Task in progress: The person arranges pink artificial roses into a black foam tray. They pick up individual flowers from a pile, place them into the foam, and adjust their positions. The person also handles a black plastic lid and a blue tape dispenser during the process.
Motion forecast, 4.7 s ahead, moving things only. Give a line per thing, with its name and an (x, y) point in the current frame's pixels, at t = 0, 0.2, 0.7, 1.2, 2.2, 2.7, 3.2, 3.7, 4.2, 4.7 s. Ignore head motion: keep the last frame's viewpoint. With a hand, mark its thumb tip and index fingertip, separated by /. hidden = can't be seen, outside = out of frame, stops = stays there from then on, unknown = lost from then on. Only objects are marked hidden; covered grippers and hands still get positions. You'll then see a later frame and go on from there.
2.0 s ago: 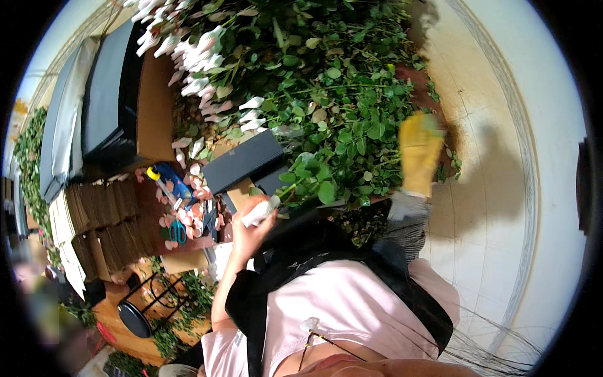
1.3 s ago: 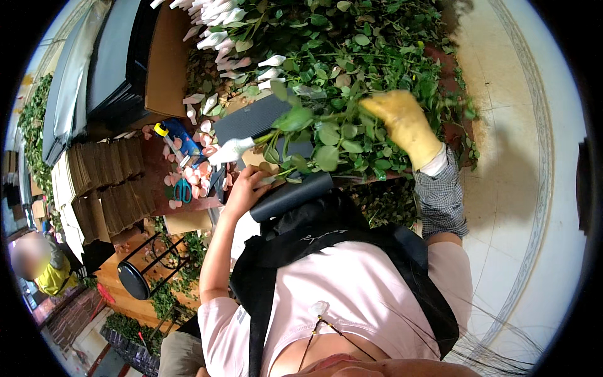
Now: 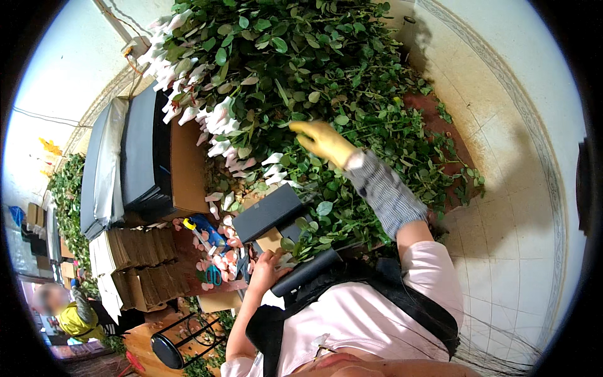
pink rose with leafy stem: hidden hidden (295, 109) (309, 102) (358, 151) (365, 165) (359, 163) stops
pink rose with leafy stem: hidden hidden hidden hidden hidden hidden (311, 146) (320, 130) (308, 157) (306, 141)
white mesh bud sleeve: hidden hidden hidden hidden hidden hidden hidden (263, 168) (256, 188) (254, 180)
right hand: (300, 140)/(293, 125) (304, 104)/(303, 103) (316, 116)/(301, 104) (332, 100)/(321, 87) (373, 146)/(372, 147) (372, 160)/(365, 148) (322, 137)/(319, 132) (334, 117)/(327, 111) (313, 139)/(304, 126) (324, 123)/(316, 122)

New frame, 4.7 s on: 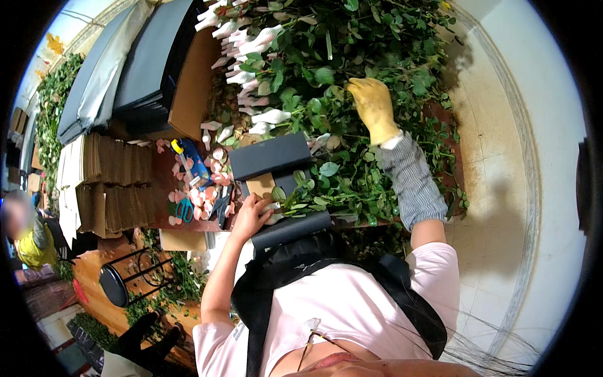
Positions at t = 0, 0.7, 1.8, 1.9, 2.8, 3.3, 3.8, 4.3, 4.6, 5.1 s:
pink rose with leafy stem: (334, 99) (324, 190) (314, 191) stops
pink rose with leafy stem: hidden hidden (325, 120) (325, 120) (323, 181) (316, 179) stops
pink rose with leafy stem: hidden hidden hidden hidden hidden hidden (322, 90) (323, 116) (334, 115) (334, 115)
pink rose with leafy stem: hidden hidden hidden hidden hidden hidden hidden (304, 95) (314, 95) (330, 82)
white mesh bud sleeve: hidden hidden (259, 128) (259, 128) (258, 182) stops
white mesh bud sleeve: hidden hidden hidden hidden hidden hidden hidden (238, 78) (231, 74) (251, 81)
left hand: (270, 212)/(268, 201) (268, 211)/(266, 201) (267, 214)/(262, 192) (266, 213)/(262, 191) (266, 213)/(264, 192) (263, 213)/(261, 193) (259, 213)/(259, 192) (256, 210)/(256, 189) (255, 210)/(255, 190) (254, 216)/(255, 194)
right hand: (358, 90)/(351, 85) (331, 186)/(329, 182) (332, 108)/(330, 96) (332, 104)/(330, 92) (350, 184)/(345, 183) (342, 163)/(341, 146) (331, 85)/(328, 82) (342, 111)/(340, 109) (338, 91)/(337, 92) (354, 84)/(353, 72)

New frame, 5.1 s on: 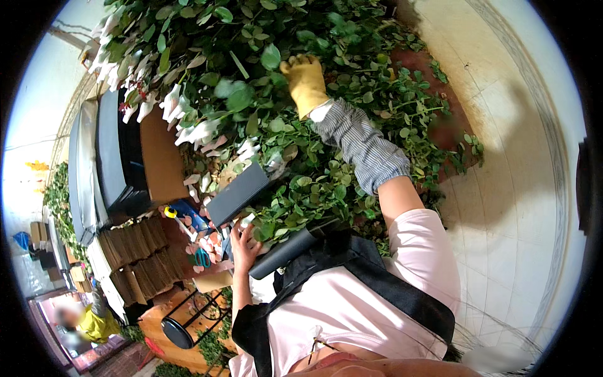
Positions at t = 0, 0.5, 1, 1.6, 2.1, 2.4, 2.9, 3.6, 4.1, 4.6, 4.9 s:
pink rose with leafy stem: (269, 92) (314, 127) (283, 149) (292, 180) (292, 180) (292, 180) (292, 180) (292, 180) (292, 180) (292, 180) (276, 187)
white mesh bud sleeve: hidden hidden hidden (273, 242) (271, 245) (256, 252) (254, 246) hidden hidden hidden hidden
white mesh bud sleeve: hidden hidden hidden (258, 240) (258, 240) (258, 240) (258, 241) (245, 241) hidden hidden hidden
white mesh bud sleeve: (247, 221) (247, 221) (247, 221) (247, 221) (247, 221) (247, 221) (247, 221) (247, 221) (247, 223) (226, 245) hidden
white mesh bud sleeve: (196, 134) (196, 166) (200, 208) (238, 219) stops
left hand: (259, 244)/(250, 226) (258, 243)/(251, 224) (265, 236)/(255, 220) (268, 236)/(254, 222) (267, 246)/(267, 251) (243, 251)/(249, 252) (257, 240)/(258, 245) (249, 232)/(252, 236) (249, 223)/(246, 225) (228, 245)/(231, 244) (247, 221)/(249, 224)
right hand: (291, 83)/(284, 72) (333, 116)/(326, 113) (338, 125)/(312, 122) (342, 177)/(336, 166) (270, 243)/(264, 238) (291, 232)/(295, 226) (282, 229)/(287, 225) (280, 215)/(284, 212) (271, 211)/(272, 206) (279, 203)/(279, 201) (274, 204)/(275, 203)

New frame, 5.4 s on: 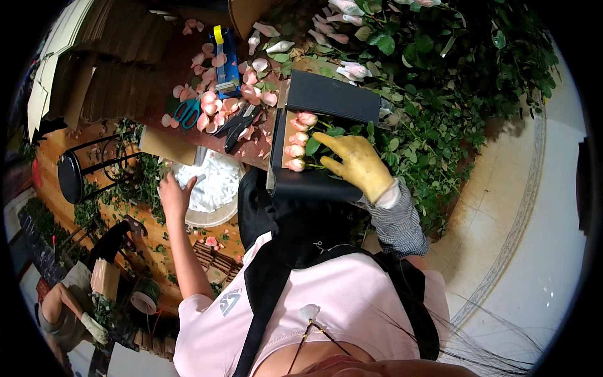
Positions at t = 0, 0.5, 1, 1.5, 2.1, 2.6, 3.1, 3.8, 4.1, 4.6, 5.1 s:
pink rose with leafy stem: (351, 138) (352, 137) (355, 141) (367, 155) (383, 171) (374, 177) (394, 192) (391, 180) (367, 147) (352, 134) (352, 134)
pink rose petal: hidden hidden hidden hidden hidden hidden hidden (353, 189) (218, 106) hidden hidden
left hand: (196, 176)/(178, 171) (294, 128)/(291, 122) (310, 133)/(304, 124) (325, 154)/(325, 142) (327, 171)/(321, 145) (322, 160)/(319, 154) (361, 208)/(368, 177) (346, 200)/(344, 191) (253, 129)/(243, 110) (278, 136)/(278, 132) (277, 138)/(282, 130)
right hand: (323, 156)/(318, 135) (320, 132)/(327, 124) (322, 140)/(324, 127) (339, 154)/(337, 135) (359, 172)/(357, 148) (357, 177)/(353, 154) (365, 200)/(360, 185) (365, 184)/(361, 168) (336, 142)/(337, 129) (313, 147)/(319, 143) (311, 153)/(308, 130)

